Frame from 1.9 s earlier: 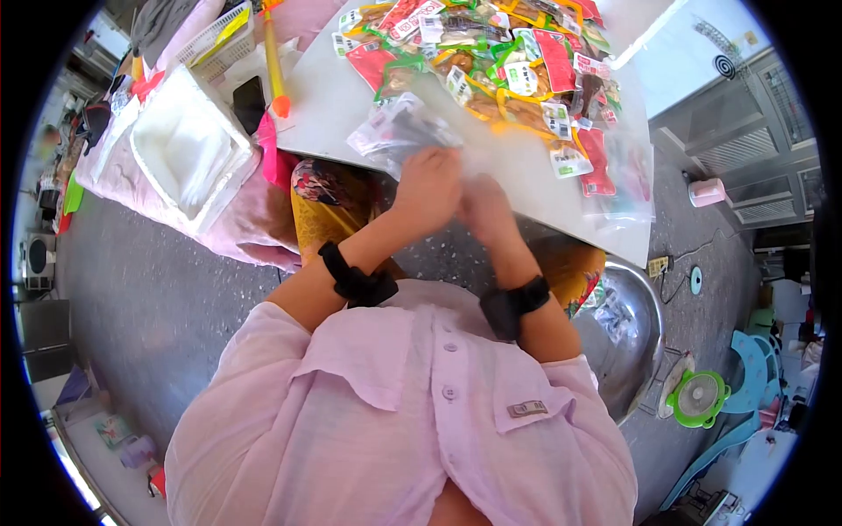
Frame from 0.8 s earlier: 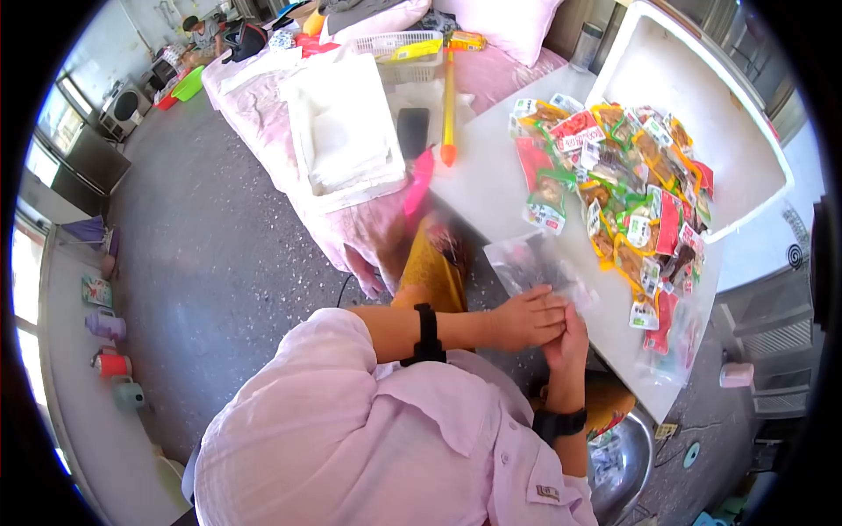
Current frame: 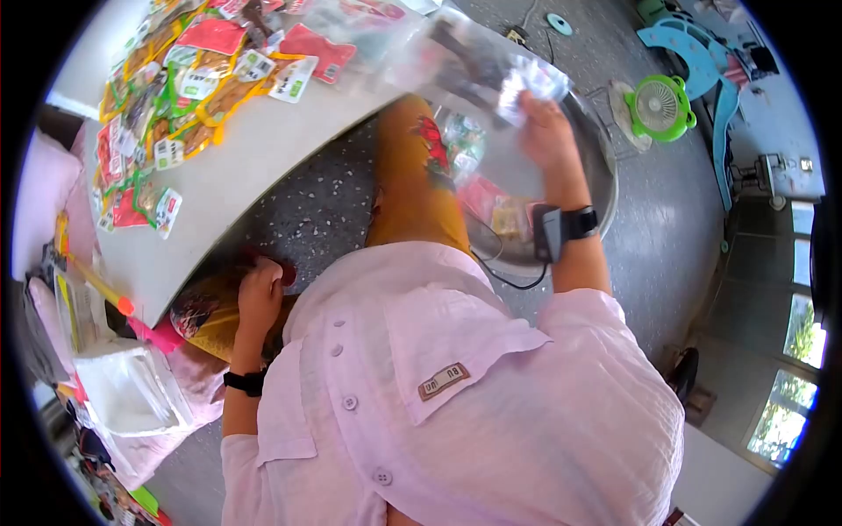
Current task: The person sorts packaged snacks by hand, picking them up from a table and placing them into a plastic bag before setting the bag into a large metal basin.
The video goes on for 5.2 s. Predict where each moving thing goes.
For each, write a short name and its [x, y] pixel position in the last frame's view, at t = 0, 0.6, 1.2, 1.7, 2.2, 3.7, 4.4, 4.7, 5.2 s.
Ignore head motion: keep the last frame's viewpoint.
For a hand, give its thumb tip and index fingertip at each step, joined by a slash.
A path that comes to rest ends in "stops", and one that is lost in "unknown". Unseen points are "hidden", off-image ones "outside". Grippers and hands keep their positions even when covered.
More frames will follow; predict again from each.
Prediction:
clear bag of dark snack packets: [480, 72] [536, 211] [572, 185] [553, 177] stops
clear zip bag: hidden hidden hidden hidden hidden [116, 398] [170, 261] [167, 249] [177, 225]
left hand: [276, 283]/[275, 267] [278, 290]/[276, 278] [276, 288]/[275, 279] [263, 284]/[262, 274] [172, 303]/[163, 297] [126, 402]/[128, 404] [210, 247]/[209, 252] [183, 241]/[186, 244] [208, 211]/[202, 205]
right hand: [527, 95]/[517, 86] [551, 207]/[550, 210] [568, 224]/[570, 221] [513, 147]/[512, 142] [375, 130]/[374, 121] [329, 134]/[330, 130] [189, 240]/[194, 240] [197, 216]/[203, 221] [231, 89]/[237, 75]

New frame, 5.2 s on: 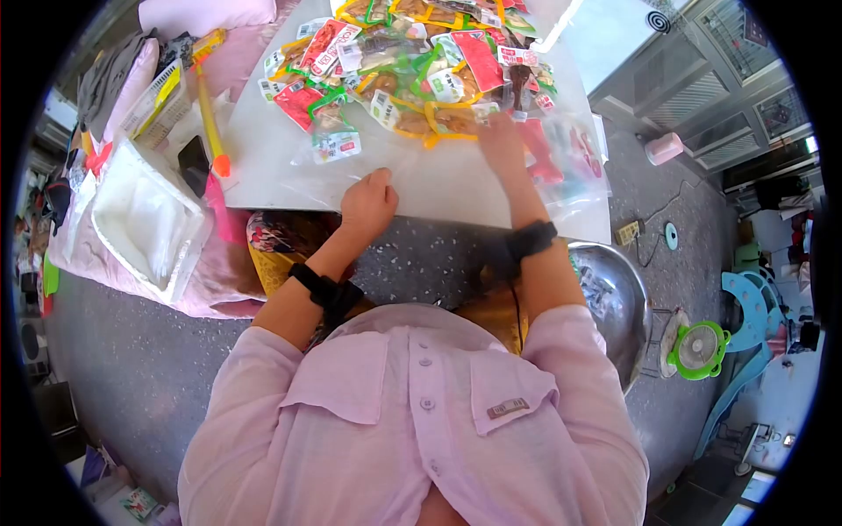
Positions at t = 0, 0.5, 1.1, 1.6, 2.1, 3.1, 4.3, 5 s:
clear zip bag: [349, 168] [351, 164] [349, 168] [372, 174] [382, 179] [387, 185] [385, 181] [381, 180]
yellow snack packet: [463, 124] [463, 124] [471, 140] [462, 202] [419, 183] [399, 172] [389, 171] [389, 171]
yellow snack packet: [401, 116] [401, 116] [401, 116] [401, 116] [401, 116] [408, 120] [483, 192] [487, 244]
left hand: [387, 188]/[385, 179] [391, 193]/[389, 182] [395, 190]/[389, 185] [411, 190]/[407, 181] [423, 195]/[424, 187] [379, 133]/[369, 119] [433, 230]/[429, 203] [449, 258]/[455, 239]
right hand: [479, 126]/[488, 119] [492, 120]/[504, 110] [506, 134]/[502, 125] [496, 189]/[488, 182] [451, 189]/[451, 192] [460, 174]/[461, 169] [509, 202]/[502, 190] [535, 241]/[511, 225]

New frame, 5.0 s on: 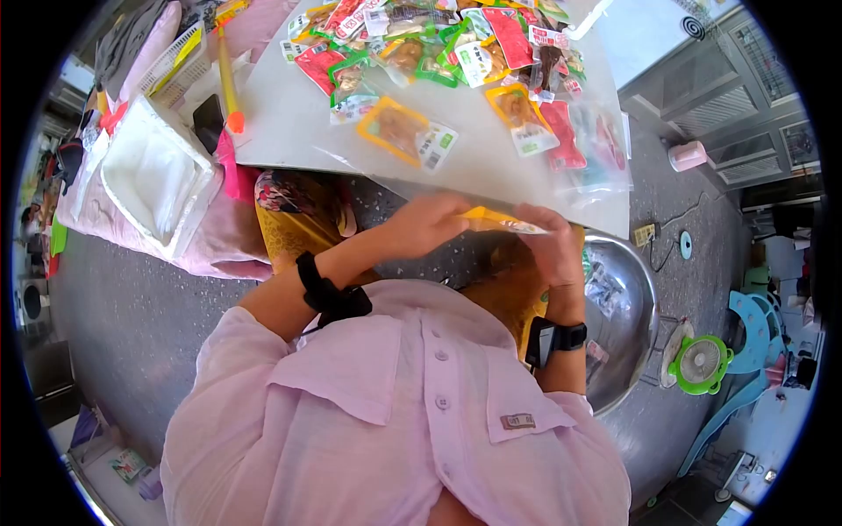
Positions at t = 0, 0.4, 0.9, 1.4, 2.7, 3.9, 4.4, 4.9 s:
clear zip bag: [395, 142] [395, 142] [402, 142] [402, 141] [378, 134] [373, 136] [383, 140] [384, 141]
yellow snack packet: [405, 133] [405, 133] [409, 131] [393, 130] [382, 115] [378, 119] [390, 121] [388, 120]
yellow snack packet: [503, 221] [504, 214] [499, 184] [457, 163] [362, 140] [359, 148] stops
yellow snack packet: [521, 117] [521, 117] [521, 117] [521, 117] [512, 106] [479, 202] [498, 183] [463, 178]
left hand: [462, 229]/[470, 210] [454, 205]/[449, 190] [428, 172]/[424, 169] [444, 168]/[441, 166] [419, 180]/[417, 171] [444, 187]/[463, 171] [429, 179]/[426, 162] [431, 180]/[428, 176]
right hand: [553, 221]/[530, 202] [533, 217]/[530, 198] [522, 193]/[521, 178] [475, 163]/[466, 148] [512, 131]/[527, 114] [549, 194]/[511, 182] [521, 200]/[533, 185] [484, 178]/[491, 163]

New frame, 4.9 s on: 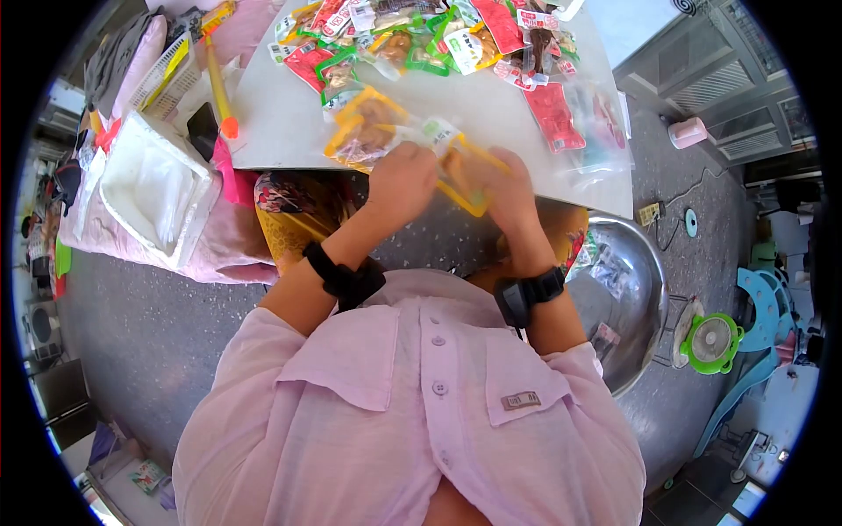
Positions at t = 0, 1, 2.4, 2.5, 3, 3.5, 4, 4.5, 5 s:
clear zip bag: [378, 134] [389, 137] [481, 243] [499, 252] [644, 302] [590, 341] [639, 318] [623, 308] [623, 308]
yellow snack packet: [460, 166] [384, 124] hidden hidden hidden hidden hidden hidden hidden
left hand: [428, 170]/[425, 166] [434, 180]/[435, 167] [503, 220]/[512, 215] [511, 222]/[522, 218] [431, 236]/[432, 234] [404, 243]/[404, 241] [391, 239]/[392, 235] [392, 234]/[391, 233] [304, 183]/[307, 175]
right hand: [482, 164]/[489, 149] [446, 147]/[443, 141] [542, 252]/[547, 238] [551, 261]/[553, 251] [664, 320]/[660, 322] [607, 345]/[606, 346] [649, 306]/[648, 306] [602, 285]/[602, 281] [565, 233]/[568, 228]

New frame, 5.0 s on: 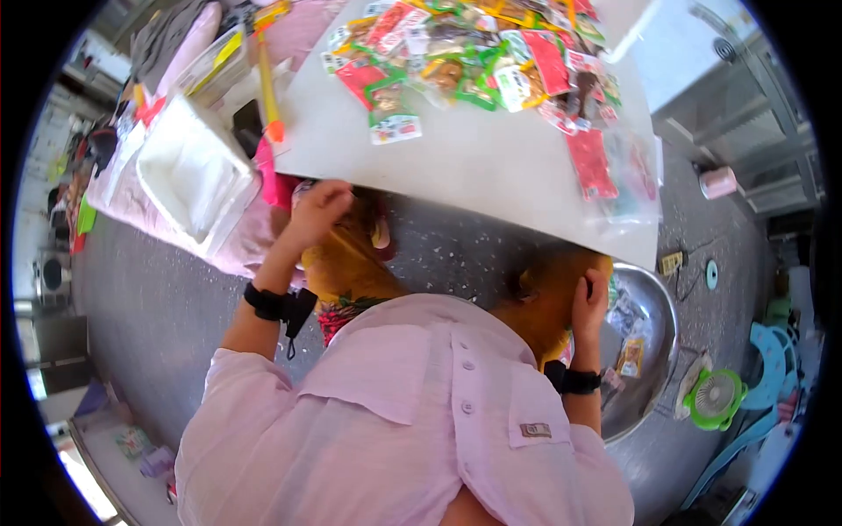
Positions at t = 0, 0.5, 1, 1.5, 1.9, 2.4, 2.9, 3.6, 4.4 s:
clear zip bag: hidden [200, 178] [188, 164] [337, 116] [402, 153] [423, 147] [422, 145] [416, 143] [442, 157]
clear packet with dark drumstick: [584, 87] [584, 87] [584, 87] [584, 87] [584, 87] [584, 87] [583, 80] [574, 86] [536, 193]
left hand: [345, 199]/[348, 191] [206, 196]/[205, 193] [189, 179]/[191, 181] [364, 153]/[355, 156] [448, 178]/[440, 180] [456, 180]/[458, 160] [458, 183]/[461, 168] [458, 183]/[461, 170] [474, 181]/[472, 176]
right hand: [587, 280]/[590, 275] [579, 279]/[580, 273] [589, 266]/[590, 260] [488, 194]/[489, 182] [447, 158]/[443, 164] [487, 158]/[494, 150] [578, 122]/[575, 110] [568, 127]/[567, 116] [590, 220]/[579, 212]

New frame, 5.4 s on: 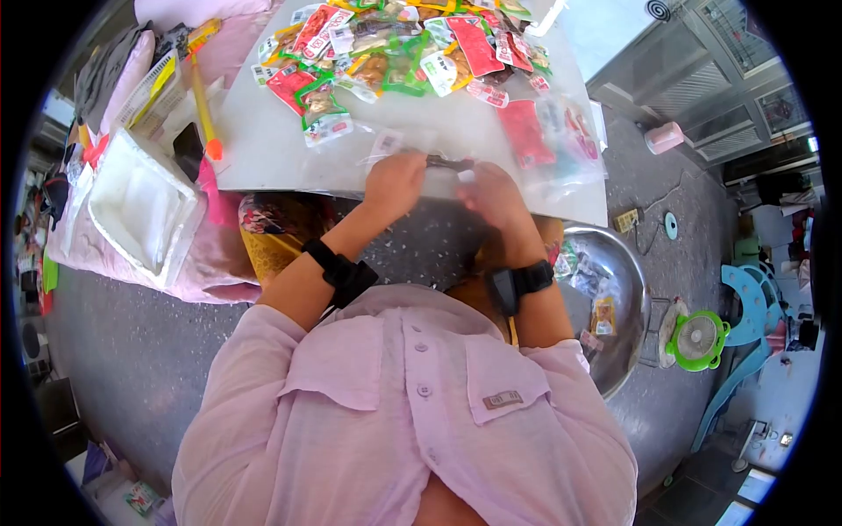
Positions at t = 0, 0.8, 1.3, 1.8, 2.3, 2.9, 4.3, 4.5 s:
clear zip bag: [375, 155] [384, 157] [369, 150] [362, 145] [365, 144] [351, 147] [363, 154] [367, 155]
clear packet with dark drumstick: [424, 159] [404, 156] [368, 143] [363, 142] [363, 141] [351, 147] [360, 144] [363, 144]
clear packet with dark drumstick: [496, 85] [496, 85] [496, 85] [496, 85] [504, 80] [480, 67] [457, 201] [486, 188]
left hand: [422, 166]/[420, 164] [432, 183]/[432, 178] [422, 172]/[419, 170] [417, 177]/[416, 173] [415, 177]/[411, 178] [418, 180]/[413, 179] [465, 197]/[469, 192] [444, 197]/[431, 180]
right hand: [473, 172]/[466, 167] [454, 176]/[459, 166] [446, 161]/[445, 158] [496, 101]/[497, 95] [499, 100]/[500, 94] [511, 76]/[507, 69] [502, 229]/[496, 216] [519, 217]/[515, 207]

